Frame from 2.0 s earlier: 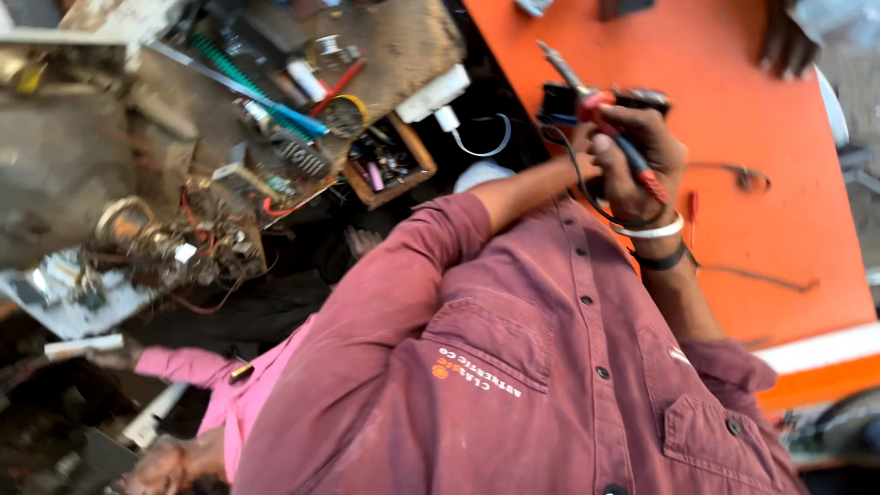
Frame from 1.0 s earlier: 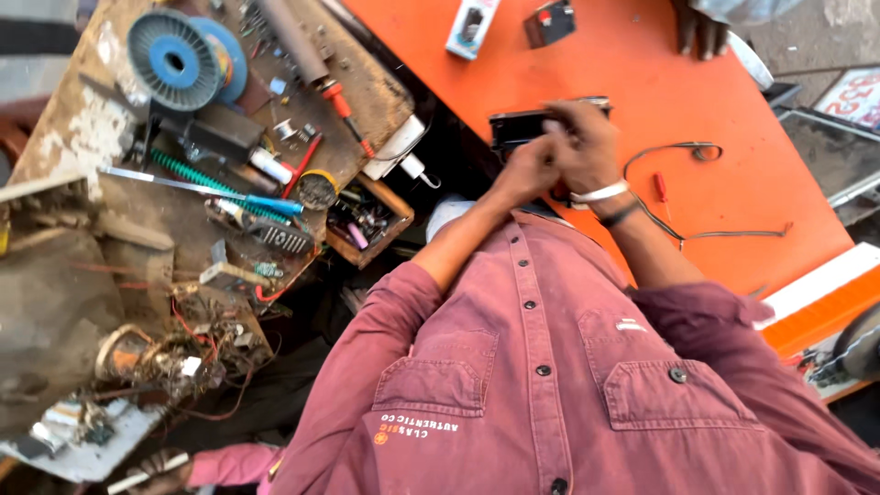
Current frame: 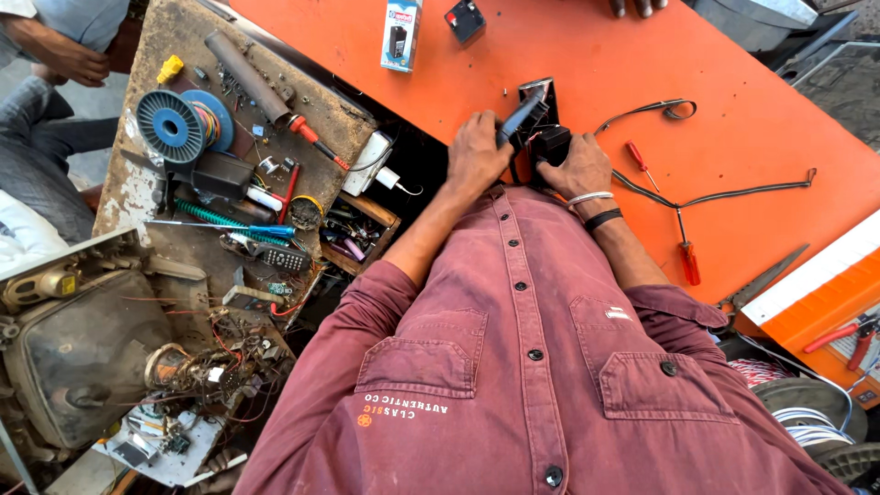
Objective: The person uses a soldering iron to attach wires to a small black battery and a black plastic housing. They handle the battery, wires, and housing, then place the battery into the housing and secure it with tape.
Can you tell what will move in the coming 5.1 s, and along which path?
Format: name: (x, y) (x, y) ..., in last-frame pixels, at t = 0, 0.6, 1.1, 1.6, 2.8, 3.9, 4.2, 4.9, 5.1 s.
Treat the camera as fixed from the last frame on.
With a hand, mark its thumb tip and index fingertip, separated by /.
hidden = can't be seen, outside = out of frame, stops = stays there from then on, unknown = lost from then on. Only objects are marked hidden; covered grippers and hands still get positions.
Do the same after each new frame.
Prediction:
black torch housing cover half: (517, 120) (499, 130) (509, 139) (512, 146) (509, 136) (526, 136) (524, 138) (529, 122) (529, 118)
black torch housing half with reflector: (542, 117) (542, 127) (545, 139) (545, 103) (553, 132) (559, 145) (550, 145) stops
large clear broken lens piece: hidden hidden hidden hidden hidden (562, 72) (562, 72) (570, 59) (569, 55)
left hand: (505, 144)/(495, 125) (517, 158)/(505, 136) (527, 156)/(506, 125) (528, 175)/(505, 110) (530, 143)/(505, 130) (536, 149)/(507, 124) (527, 152)/(506, 130) stops
right hand: (542, 166)/(567, 148) (543, 165)/(547, 143) (551, 159)/(561, 130) (549, 167)/(567, 142) (540, 157)/(577, 129) (536, 163)/(562, 126) (569, 139)/(578, 114) (572, 78)/(583, 50) (569, 75)/(578, 55)

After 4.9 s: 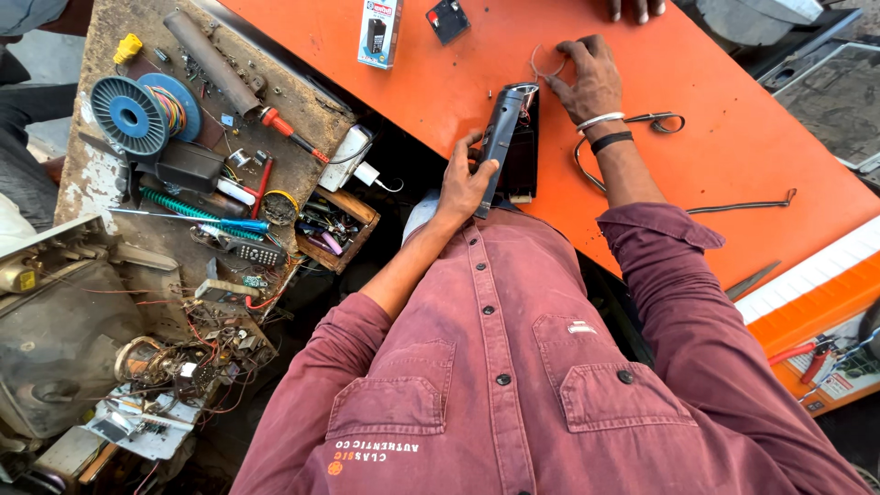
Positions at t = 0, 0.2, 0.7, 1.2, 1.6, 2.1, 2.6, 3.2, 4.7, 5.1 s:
black torch housing cover half: (498, 143) (497, 142) (497, 144) (491, 122) stops
large clear broken lens piece: (549, 62) (548, 56) (582, 66) (490, 116) (473, 113) (470, 119) (472, 120) (467, 123) (510, 143) (495, 130)
small clear lens shard: hidden hidden (536, 71) (536, 71) hidden hidden hidden hidden (537, 143) (541, 129)
left hand: (494, 163)/(477, 135) (494, 163)/(476, 132) (503, 174)/(474, 130) (489, 126)/(493, 128) (465, 117)/(478, 123) (465, 124)/(476, 129) (466, 124)/(478, 128) (464, 126)/(475, 131) (505, 142)/(517, 145) (492, 141)/(503, 143)
right hand: (551, 78)/(564, 49) (548, 74)/(559, 53) (574, 85)/(584, 74) (497, 138)/(509, 111) (549, 82)/(527, 51) (552, 79)/(553, 54) (549, 77)/(550, 54) (549, 74)/(547, 68) (550, 134)/(554, 127) (550, 127)/(556, 119)

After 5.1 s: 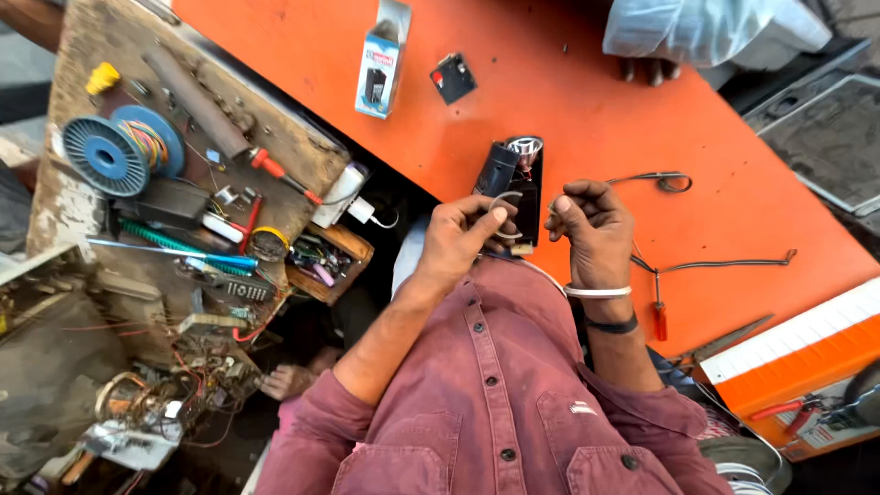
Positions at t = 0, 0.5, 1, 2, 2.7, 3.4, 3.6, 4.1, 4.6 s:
large clear broken lens piece: (506, 214) (510, 198) (513, 190) (518, 244) (522, 285) (510, 279) (505, 280) (479, 214) (503, 239)
small clear lens shard: (554, 209) (527, 181) (530, 174) (558, 231) (544, 270) (534, 268) (531, 273) (553, 250) (507, 247)
left hand: (501, 215)/(511, 213) (508, 198)/(512, 197) (511, 193)/(515, 189) (513, 242)/(518, 236) (506, 280)/(517, 283) (503, 266)/(510, 281) (500, 263)/(507, 282) (470, 224)/(492, 226) (497, 254)/(507, 241)
right hand: (562, 204)/(569, 194) (532, 184)/(538, 181) (536, 185)/(538, 169) (562, 252)/(579, 252) (551, 283)/(567, 291) (545, 272)/(560, 296) (539, 281)/(555, 299) (585, 247)/(590, 247) (517, 251)/(525, 236)

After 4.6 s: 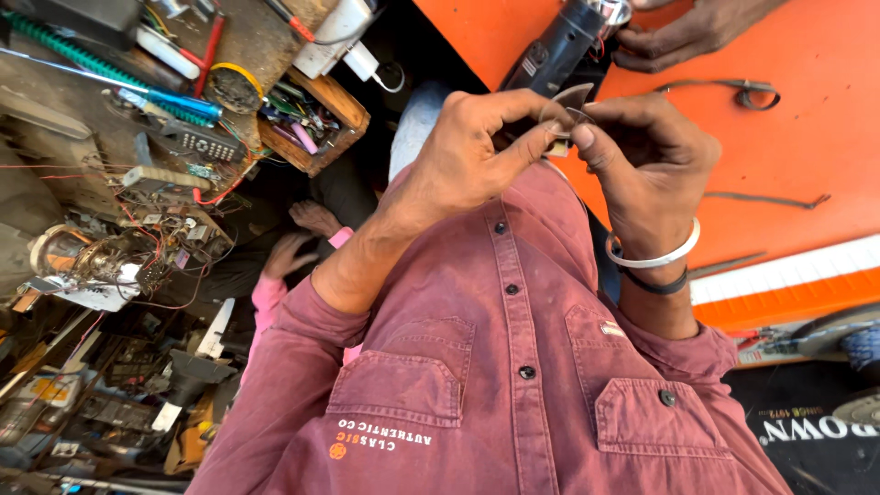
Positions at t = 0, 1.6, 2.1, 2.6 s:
right hand: (579, 132)/(593, 113) (660, 66)/(683, 47) (645, 88)/(659, 64) (486, 206)/(474, 186)

